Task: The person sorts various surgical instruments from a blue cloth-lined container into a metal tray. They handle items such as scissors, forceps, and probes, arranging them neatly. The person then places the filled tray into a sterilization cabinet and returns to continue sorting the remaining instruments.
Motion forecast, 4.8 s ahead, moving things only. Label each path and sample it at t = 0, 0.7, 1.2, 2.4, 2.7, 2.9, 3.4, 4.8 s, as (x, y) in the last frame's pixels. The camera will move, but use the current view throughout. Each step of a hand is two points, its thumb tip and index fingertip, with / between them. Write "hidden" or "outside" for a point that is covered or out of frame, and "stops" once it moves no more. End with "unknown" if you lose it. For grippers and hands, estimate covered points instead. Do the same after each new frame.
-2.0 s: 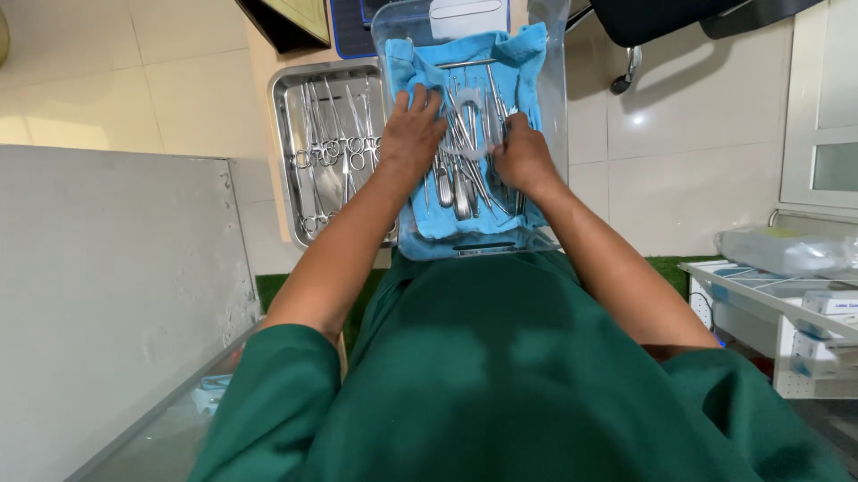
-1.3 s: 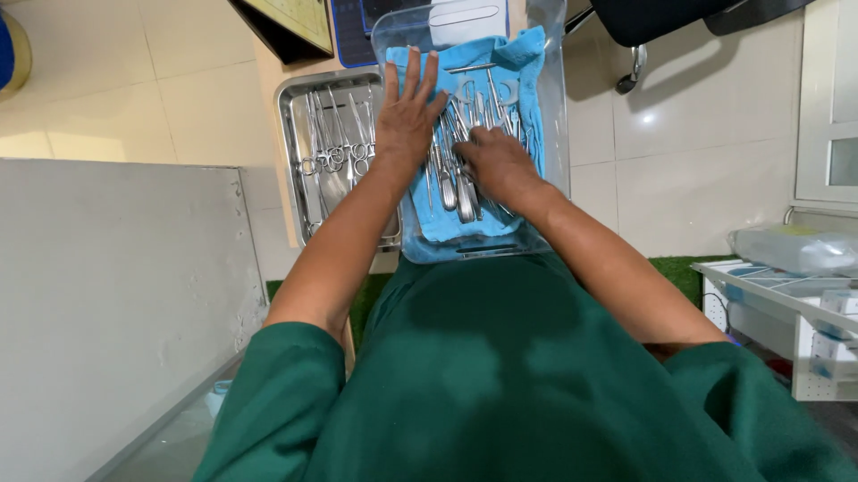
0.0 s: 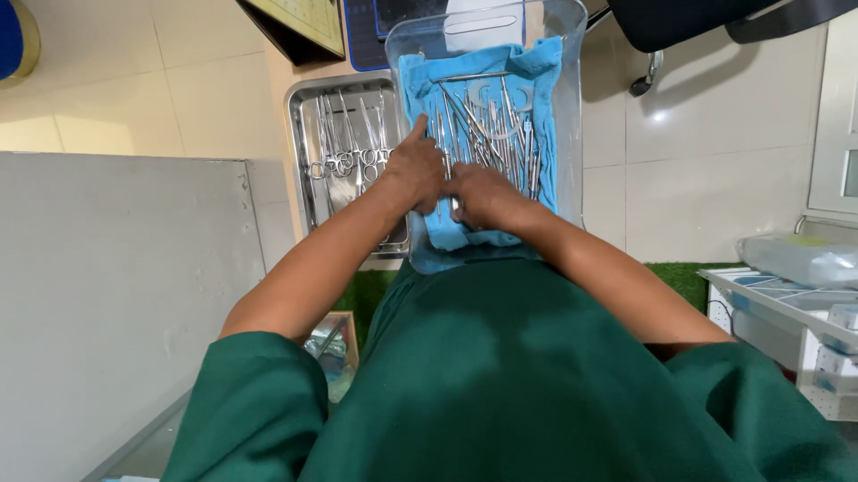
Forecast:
blue cloth: (483, 145) (480, 147) (480, 147) (479, 150) (480, 149) (477, 147) (456, 152) (456, 152)
left hand: (421, 202)/(422, 179) (440, 191)/(436, 190) (428, 224)/(425, 209) (428, 242)/(446, 244) (438, 266)/(434, 250) (472, 260)/(436, 254) (309, 194)/(299, 181) (271, 193)/(267, 183)
right hand: (460, 200)/(443, 191) (479, 213)/(461, 203) (473, 235)/(455, 231) (478, 213)/(458, 205) (478, 248)/(455, 246) (475, 250)/(457, 246) (404, 198)/(405, 193) (364, 217)/(367, 210)

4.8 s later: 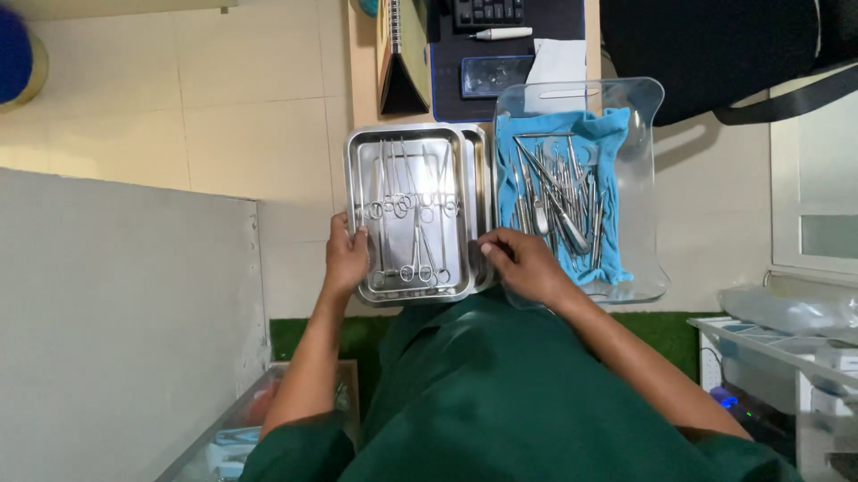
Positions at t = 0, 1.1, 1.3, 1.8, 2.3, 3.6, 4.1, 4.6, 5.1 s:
steel tray of scissors and forceps: (409, 214) (665, 266) (690, 316) outside outside outside outside outside outside
left hand: (363, 228)/(357, 218) (663, 280)/(628, 252) (699, 327)/(676, 293) outside/(778, 462) outside outside outside outside outside
right hand: (485, 250)/(482, 244) (771, 323)/(766, 283) (792, 389)/(799, 350) outside outside outside outside outside outside

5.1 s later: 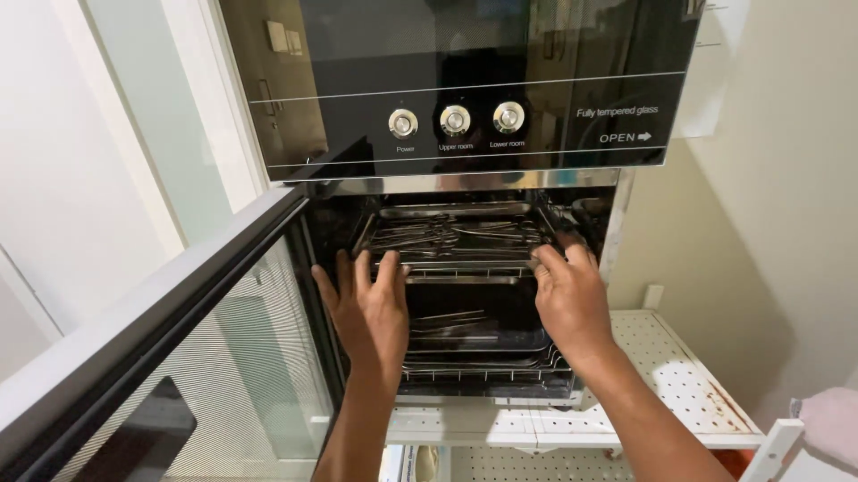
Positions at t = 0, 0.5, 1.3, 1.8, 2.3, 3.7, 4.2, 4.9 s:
left hand: (399, 266)/(389, 252) (383, 272)/(379, 252) (387, 268)/(382, 242) (429, 363)/(402, 331) outside unknown
right hand: (536, 263)/(533, 252) (529, 257)/(527, 247) (527, 263)/(527, 234) (510, 343)/(526, 295) unknown

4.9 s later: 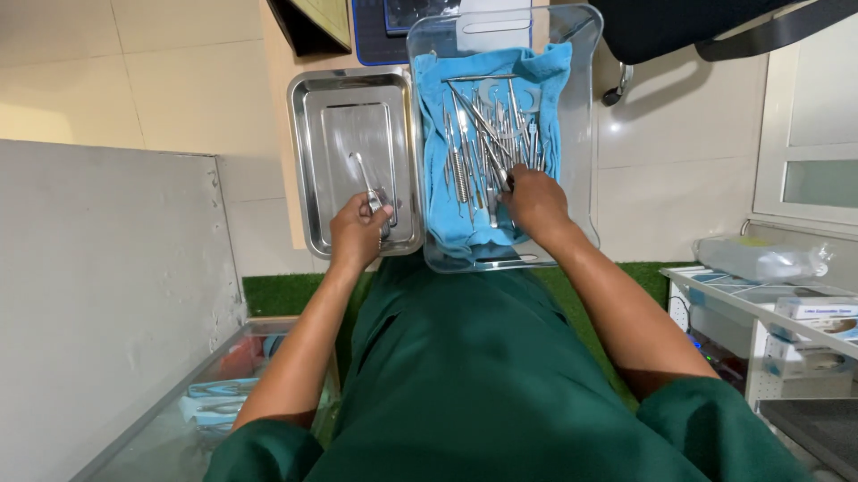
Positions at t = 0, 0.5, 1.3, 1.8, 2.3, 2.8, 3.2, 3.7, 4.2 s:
short thick-handled dental elevator: (370, 191) (391, 200) (401, 209) stops
long thick-handled dental elevator: (501, 171) (462, 185) (356, 186) (383, 198) (391, 206) stops
steel tweezers: (475, 118) (475, 118) (475, 118) (475, 118) (476, 117) (473, 125) (491, 167) (354, 185) (368, 193)
left hand: (389, 209)/(381, 197) (403, 217)/(387, 206) (373, 207)/(364, 202) (396, 212)/(377, 202) (392, 185)/(382, 180) (424, 175)/(420, 162) (462, 180)/(476, 151) (362, 210)/(349, 201) (376, 208)/(358, 193)
right hand: (501, 195)/(514, 183) (458, 211)/(467, 203) (436, 212)/(432, 197) (522, 161)/(528, 159) (502, 149)/(512, 138) (506, 144)/(501, 148) (526, 162)/(515, 169) (487, 183)/(504, 177) (491, 178)/(504, 171)

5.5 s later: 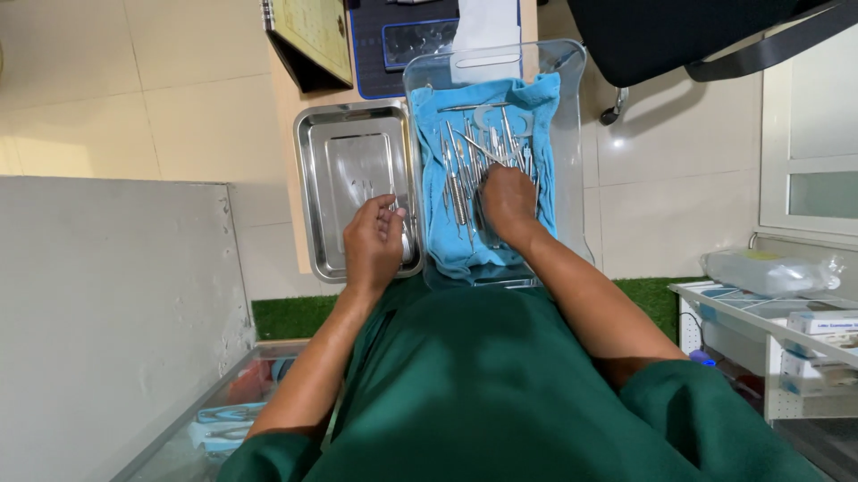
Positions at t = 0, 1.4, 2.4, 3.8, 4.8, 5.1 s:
bunch of steel tweezers: (491, 201) (503, 208) (483, 211) (363, 215) (370, 217) (370, 217)
slim steel tweezers: hidden hidden hidden hidden (429, 240) (356, 209)
flat slender steel instrument: hidden hidden hidden hidden (446, 251) (487, 227)
left hand: (400, 210)/(394, 198) (441, 215)/(431, 192) (486, 221)/(495, 213) (368, 229)/(367, 223) (426, 247)/(438, 234) (373, 229)/(372, 219)
right hand: (488, 184)/(494, 185) (507, 179)/(508, 176) (496, 180)/(500, 165) (566, 194)/(564, 191) (442, 223)/(441, 223) (487, 197)/(485, 200)

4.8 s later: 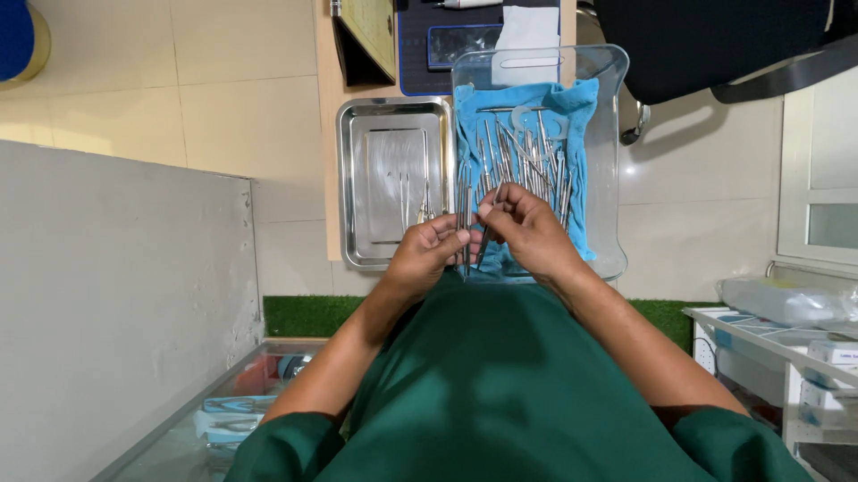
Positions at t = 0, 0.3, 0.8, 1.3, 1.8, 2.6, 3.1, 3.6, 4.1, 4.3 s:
slim steel tweezers: (465, 228) (391, 198) (396, 207) stops
flat slender steel instrument: (485, 236) (525, 217) (540, 221) (540, 219) (539, 218) (548, 220) (571, 204) (593, 166) (646, 193) (630, 196)
left hand: (463, 233)/(475, 222) (407, 217)/(406, 208) (398, 223)/(389, 213) (394, 223)/(383, 216) (396, 224)/(379, 219) (414, 226)/(396, 211) (432, 226)/(416, 210) (528, 208)/(526, 190) (527, 217)/(561, 201) (521, 222)/(536, 207)
right hand: (484, 208)/(482, 209) (528, 187)/(524, 191) (546, 190)/(542, 195) (548, 190)/(545, 195) (545, 192)/(544, 200) (551, 194)/(550, 201) (580, 182)/(576, 188) (599, 155)/(602, 148) (651, 186)/(655, 172) (633, 189)/(632, 176)

